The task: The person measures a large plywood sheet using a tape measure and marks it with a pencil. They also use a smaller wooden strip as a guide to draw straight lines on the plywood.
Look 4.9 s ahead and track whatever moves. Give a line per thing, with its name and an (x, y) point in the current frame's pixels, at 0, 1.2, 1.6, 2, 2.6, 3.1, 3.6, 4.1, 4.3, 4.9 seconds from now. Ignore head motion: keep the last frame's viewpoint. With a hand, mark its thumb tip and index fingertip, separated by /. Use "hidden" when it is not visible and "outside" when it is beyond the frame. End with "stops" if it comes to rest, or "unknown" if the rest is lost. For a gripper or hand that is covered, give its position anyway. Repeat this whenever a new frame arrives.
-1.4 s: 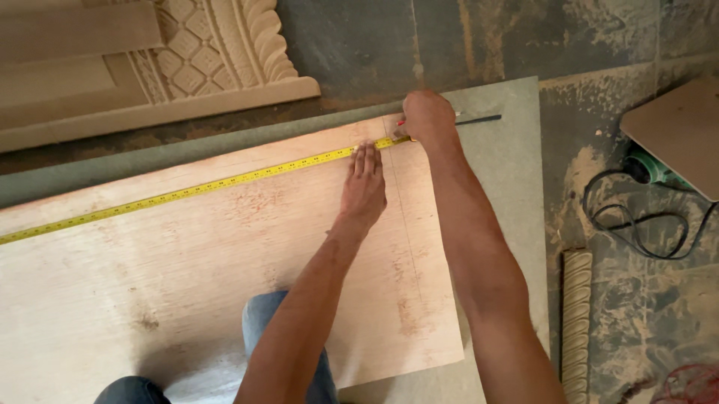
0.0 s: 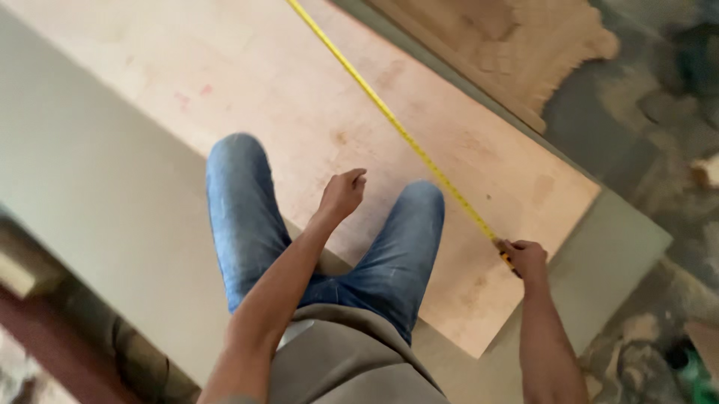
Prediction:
yellow and black tape measure: (510, 257) (444, 214) (414, 179) (362, 175) (344, 190) (495, 264) (432, 385) (416, 373) (416, 373) hidden
red pencil: hidden (446, 195) (414, 160) (355, 150) (352, 161) (513, 275) (440, 395) (437, 392) (435, 391) (431, 387)
left hand: (363, 178)/(364, 170) (375, 160)/(383, 162) (375, 152)/(384, 149) (362, 153)/(369, 156) (341, 165)/(357, 176) (474, 224)/(495, 230) (465, 238)/(474, 241) (404, 235)/(400, 229) (365, 233)/(339, 225) (318, 214)/(319, 229)
right hand: (499, 241)/(504, 254) (453, 177)/(448, 202) (426, 140)/(427, 166) (372, 132)/(381, 160) (357, 161)/(362, 160) (484, 249)/(512, 251) (426, 361)/(435, 389) (448, 371)/(464, 385) (466, 328)/(490, 347) (475, 322)/(492, 344)

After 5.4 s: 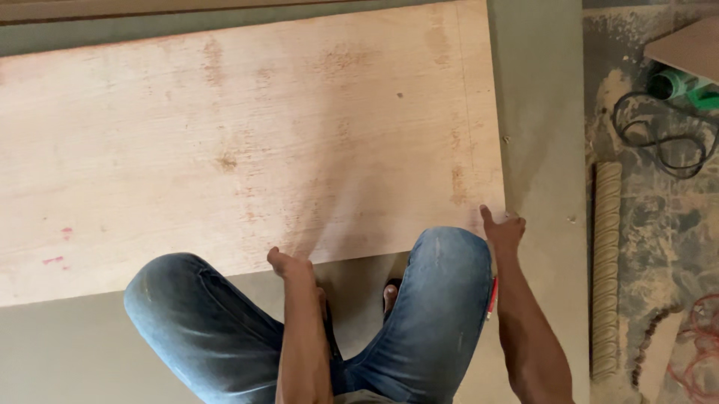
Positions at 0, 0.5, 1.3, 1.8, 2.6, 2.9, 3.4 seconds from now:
large plywood sheet with Blue Star logo: (213, 157) (204, 149) (221, 130) (242, 116) (247, 120) (202, 150) (202, 150)
left hand: (275, 247)/(286, 244) (251, 239)/(262, 233) (264, 225)/(268, 225) (274, 205)/(275, 206) (289, 209)/(268, 215) (335, 181)/(301, 180) (225, 205)/(194, 193)
right hand: (479, 206)/(511, 211) (452, 213)/(486, 215) (455, 193)/(486, 184) (444, 150)/(473, 132) (443, 150)/(470, 132) (446, 153)/(465, 135) (359, 162)/(378, 119)

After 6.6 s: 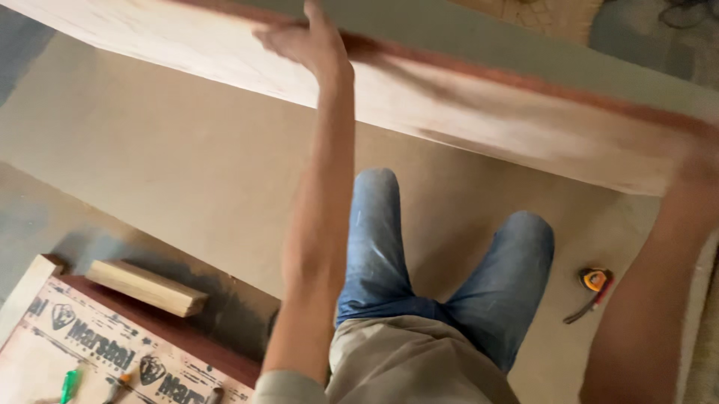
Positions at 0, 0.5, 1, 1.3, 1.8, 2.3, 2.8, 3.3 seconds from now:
large plywood sheet with Blue Star logo: (371, 90) (340, 180) (340, 119) (355, 4) outside outside (394, 184) (394, 184)
left hand: (306, 3)/(252, 33) (287, 199)/(249, 191) (289, 141)/(264, 145) (298, 34)/(287, 54) (332, 8)/(319, 36) outside outside unknown

